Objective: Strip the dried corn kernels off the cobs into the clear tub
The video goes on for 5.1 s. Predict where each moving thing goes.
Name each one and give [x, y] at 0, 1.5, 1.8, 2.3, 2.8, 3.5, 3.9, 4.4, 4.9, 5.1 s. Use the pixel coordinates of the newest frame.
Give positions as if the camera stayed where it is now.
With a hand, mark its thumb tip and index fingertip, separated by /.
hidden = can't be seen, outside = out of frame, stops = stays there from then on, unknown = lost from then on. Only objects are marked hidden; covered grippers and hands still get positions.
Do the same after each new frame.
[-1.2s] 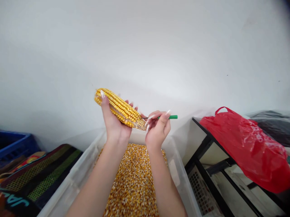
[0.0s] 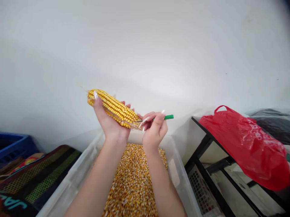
dried yellow corn cob: [114, 108] [127, 109] [120, 108] [113, 105] [112, 105] [120, 107] [125, 107] [116, 106] stops
small green-handled screwdriver: [155, 119] [142, 120] [149, 116] [147, 118] [149, 119] [142, 118] [143, 118] [147, 117] [148, 117] [146, 117]
left hand: [96, 99]/[114, 99] [121, 94]/[130, 95] [110, 92]/[123, 95] [103, 92]/[117, 93] [104, 92]/[117, 93] [117, 93]/[125, 98] [127, 95]/[132, 99] [108, 92]/[121, 95] stops
right hand: [161, 115]/[146, 122] [140, 112]/[139, 126] [154, 109]/[143, 121] [150, 114]/[139, 122] [150, 116]/[140, 123] [140, 115]/[136, 124] [142, 111]/[140, 123] [148, 112]/[140, 122] [149, 112]/[141, 122] [146, 113]/[138, 122]

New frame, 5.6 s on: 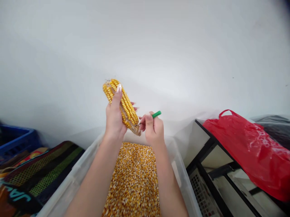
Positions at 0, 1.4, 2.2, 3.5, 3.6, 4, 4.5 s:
dried yellow corn cob: [122, 105] [134, 106] [110, 101] [109, 102] [110, 102] [110, 103] [112, 102]
left hand: [120, 91]/[127, 97] [139, 102]/[136, 101] [100, 90]/[114, 93] [98, 91]/[113, 92] [99, 91]/[114, 92] [98, 92]/[114, 91] [102, 92]/[116, 93]
right hand: [147, 116]/[141, 124] [142, 117]/[138, 121] [147, 113]/[141, 119] [154, 111]/[144, 118] stops

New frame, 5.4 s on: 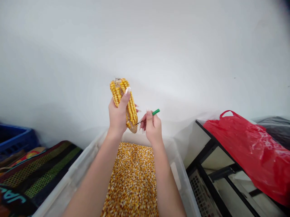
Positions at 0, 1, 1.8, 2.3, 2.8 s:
dried yellow corn cob: [125, 103] [121, 105] [100, 180] hidden hidden
small green-handled screwdriver: [147, 118] [149, 117] [138, 169] [136, 175] [134, 181]
left hand: [129, 94]/[129, 97] [115, 91]/[127, 95] [98, 160]/[110, 157] unknown
right hand: [149, 112]/[143, 121] [152, 112]/[143, 120] [135, 167]/[135, 174] unknown

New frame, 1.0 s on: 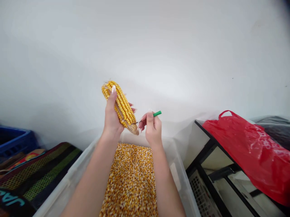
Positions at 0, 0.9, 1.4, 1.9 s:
dried yellow corn cob: [120, 106] [99, 182] hidden hidden
small green-handled screwdriver: [148, 118] [137, 170] [136, 176] [134, 182]
left hand: [114, 93]/[125, 96] [97, 162]/[109, 158] unknown
right hand: [150, 113]/[142, 121] [134, 168]/[134, 175] unknown

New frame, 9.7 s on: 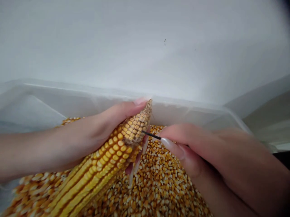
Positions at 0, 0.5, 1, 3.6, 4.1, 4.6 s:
dried yellow corn cob: hidden hidden [109, 141] hidden [128, 183] [136, 191]
small green-handled screwdriver: [181, 145] [187, 146] [180, 134] [171, 150] [162, 140] [160, 134]
right hand: [178, 154]/[178, 168] [171, 149]/[162, 153] [166, 136]/[158, 144] [160, 152]/[154, 156] [156, 149]/[150, 146] [157, 133]/[151, 138]

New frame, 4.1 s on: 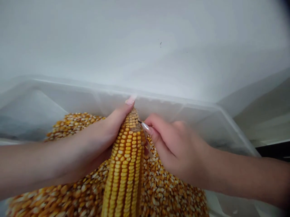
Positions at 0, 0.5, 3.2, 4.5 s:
dried yellow corn cob: [126, 166] [133, 173] [119, 174] [114, 168]
small green-handled screwdriver: [156, 131] [155, 126] [162, 122] [155, 110]
left hand: [133, 115]/[149, 125] [136, 118]/[152, 131] [140, 118]/[151, 139] [147, 96]/[153, 144]
right hand: [151, 137]/[146, 136] [152, 124]/[147, 130] [157, 120]/[156, 126] [149, 138]/[140, 129]

